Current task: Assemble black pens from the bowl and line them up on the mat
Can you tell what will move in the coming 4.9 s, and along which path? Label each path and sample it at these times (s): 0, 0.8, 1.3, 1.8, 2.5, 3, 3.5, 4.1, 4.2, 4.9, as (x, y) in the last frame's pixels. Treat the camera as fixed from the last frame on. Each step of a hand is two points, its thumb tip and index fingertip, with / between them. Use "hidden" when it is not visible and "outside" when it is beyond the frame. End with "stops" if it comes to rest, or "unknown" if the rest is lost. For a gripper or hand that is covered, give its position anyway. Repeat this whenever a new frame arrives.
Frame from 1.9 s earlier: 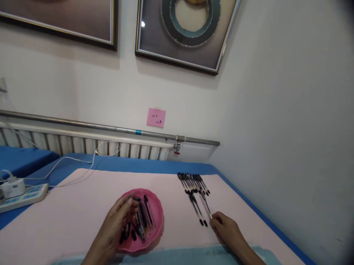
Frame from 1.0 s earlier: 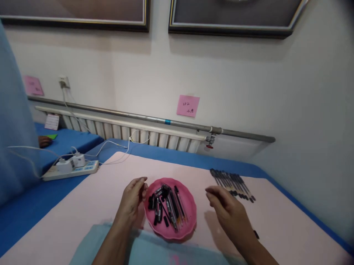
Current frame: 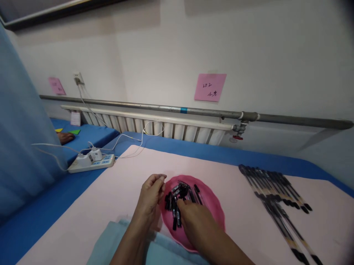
clear-barrel black pen: hidden hidden hidden (201, 181) (173, 211) (173, 210) (172, 209) (183, 198) (182, 198) (156, 187)
black ink refill: hidden (183, 202) (175, 198) (185, 200) (156, 183) (156, 183) (156, 182) hidden hidden hidden
left hand: (167, 175)/(166, 178) (184, 187)/(182, 193) (178, 183)/(175, 188) (184, 188)/(187, 192) (150, 172)/(151, 170) (152, 171)/(151, 169) (153, 171)/(151, 170) (183, 185)/(189, 185) (184, 186)/(190, 185) (158, 173)/(161, 173)
right hand: (187, 217)/(179, 213) (188, 199)/(187, 201) (200, 200)/(197, 202) (201, 182)/(197, 178) (187, 220)/(180, 223) (186, 218)/(180, 222) (187, 219)/(181, 222) (184, 199)/(178, 192) (183, 196)/(179, 190) (187, 226)/(178, 220)

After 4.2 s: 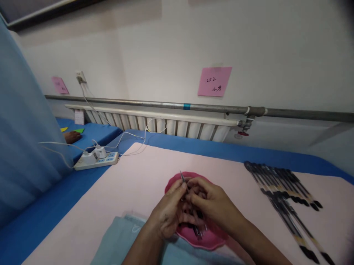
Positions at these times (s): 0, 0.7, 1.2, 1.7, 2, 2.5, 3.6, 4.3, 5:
clear-barrel black pen: (187, 194) (161, 183) (182, 196) (186, 198) (186, 199) (184, 199) (161, 184) (168, 189) (164, 177)
black pen grip: hidden hidden (204, 173) (197, 181) (196, 182) (191, 186) (162, 171) (165, 172) (152, 171)
left hand: (189, 182)/(194, 182) (162, 170)/(166, 170) (186, 185)/(192, 191) (190, 187)/(196, 196) (189, 187)/(195, 196) (190, 186)/(192, 197) (163, 171)/(167, 173) (170, 176)/(172, 176) (167, 174)/(165, 170)
right hand: (188, 193)/(183, 187) (192, 222)/(183, 217) (206, 171)/(207, 171) (200, 178)/(201, 178) (199, 178)/(201, 179) (195, 181)/(198, 180) (200, 178)/(199, 178) (183, 197)/(180, 204) (192, 181)/(188, 181)

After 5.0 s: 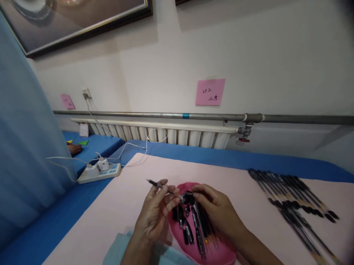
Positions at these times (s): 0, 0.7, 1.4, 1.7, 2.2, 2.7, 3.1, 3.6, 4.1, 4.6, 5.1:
clear-barrel black pen: (165, 189) (167, 190) (169, 192) (169, 192) (168, 193) (168, 193) (168, 193) (158, 189) (170, 194) (183, 203) (188, 207)
black pen grip: (153, 183) (154, 187) (156, 186) (156, 186) (156, 187) (156, 186) (157, 187) (150, 180) (169, 181) (187, 192) (193, 196)
left hand: (168, 186)/(166, 182) (174, 189)/(172, 187) (178, 191)/(176, 189) (179, 192)/(176, 189) (179, 192)/(176, 190) (180, 192)/(176, 192) (181, 192)/(177, 193) (171, 187)/(168, 186) (179, 190)/(179, 192) (191, 194)/(192, 200) (196, 200)/(198, 203)
right hand: (194, 193)/(190, 192) (190, 195)/(191, 195) (190, 198)/(186, 196) (189, 201)/(188, 208) (187, 205)/(185, 206) (187, 206)/(183, 207) (186, 207)/(184, 209) (189, 207)/(187, 214) (188, 211)/(185, 219) (202, 182)/(199, 180) (197, 187)/(196, 187)

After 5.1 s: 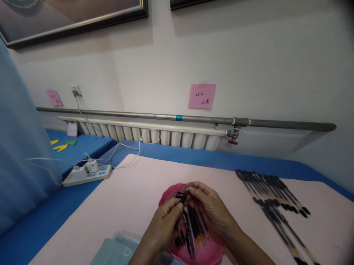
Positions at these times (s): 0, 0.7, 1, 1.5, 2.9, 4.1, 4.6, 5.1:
clear-barrel black pen: (179, 208) (181, 211) (180, 211) (181, 211) (173, 201) (178, 205) (178, 210) (178, 209)
black pen grip: (184, 197) (186, 201) (186, 202) (186, 201) (176, 191) (183, 196) stops
left hand: (186, 201)/(188, 204) (183, 202)/(183, 212) (183, 203)/(183, 213) (186, 200)/(186, 209) (181, 195)/(183, 202) (184, 199)/(188, 205) stops
right hand: (187, 188)/(187, 188) (192, 191)/(190, 193) (190, 191)/(189, 196) (188, 187)/(179, 185) (193, 180)/(181, 184) (186, 188)/(182, 185) (186, 190)/(183, 185) (185, 191)/(182, 189)

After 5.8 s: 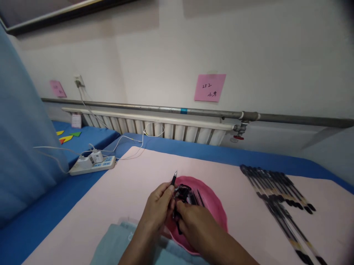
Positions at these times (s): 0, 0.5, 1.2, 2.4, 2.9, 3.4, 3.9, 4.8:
clear-barrel black pen: (170, 191) (174, 193) (184, 197) (295, 227) (320, 241) (315, 238) stops
black pen grip: (174, 180) (178, 184) (188, 192) hidden hidden hidden hidden hidden
clear and black pen cap: hidden (193, 183) (197, 180) (282, 203) (304, 217) (294, 213) (293, 212) (292, 211)
left hand: (177, 183)/(177, 192) (181, 188)/(180, 198) (189, 196)/(189, 205) (195, 201)/(195, 195) (198, 205)/(197, 199) (197, 205)/(196, 199) (165, 180)/(167, 183) (162, 175)/(163, 179)
right hand: (184, 220)/(176, 213) (193, 188)/(192, 189) (199, 177)/(201, 179) (301, 253)/(297, 258) outside outside (255, 206)/(247, 206) (199, 190)/(195, 194)

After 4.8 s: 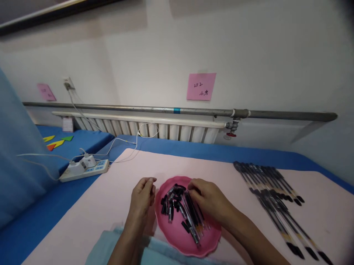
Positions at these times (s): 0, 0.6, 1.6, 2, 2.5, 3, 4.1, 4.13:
black ink refill: hidden hidden hidden (179, 200) (168, 193) (166, 189) (150, 180) (150, 180)
clear pen barrel: hidden hidden hidden hidden hidden (189, 206) (176, 199) (176, 199)
left hand: (155, 177)/(156, 181) (159, 179)/(160, 183) (166, 182)/(167, 188) (176, 187)/(178, 195) (166, 180)/(169, 180) (167, 183)/(167, 177) (149, 175)/(148, 170) (149, 175)/(148, 170)
right hand: (193, 190)/(188, 194) (196, 199)/(196, 205) (193, 198)/(189, 200) (183, 199)/(180, 199) (193, 202)/(186, 201) (188, 203)/(183, 203) (190, 208)/(177, 210) (189, 208)/(177, 210)

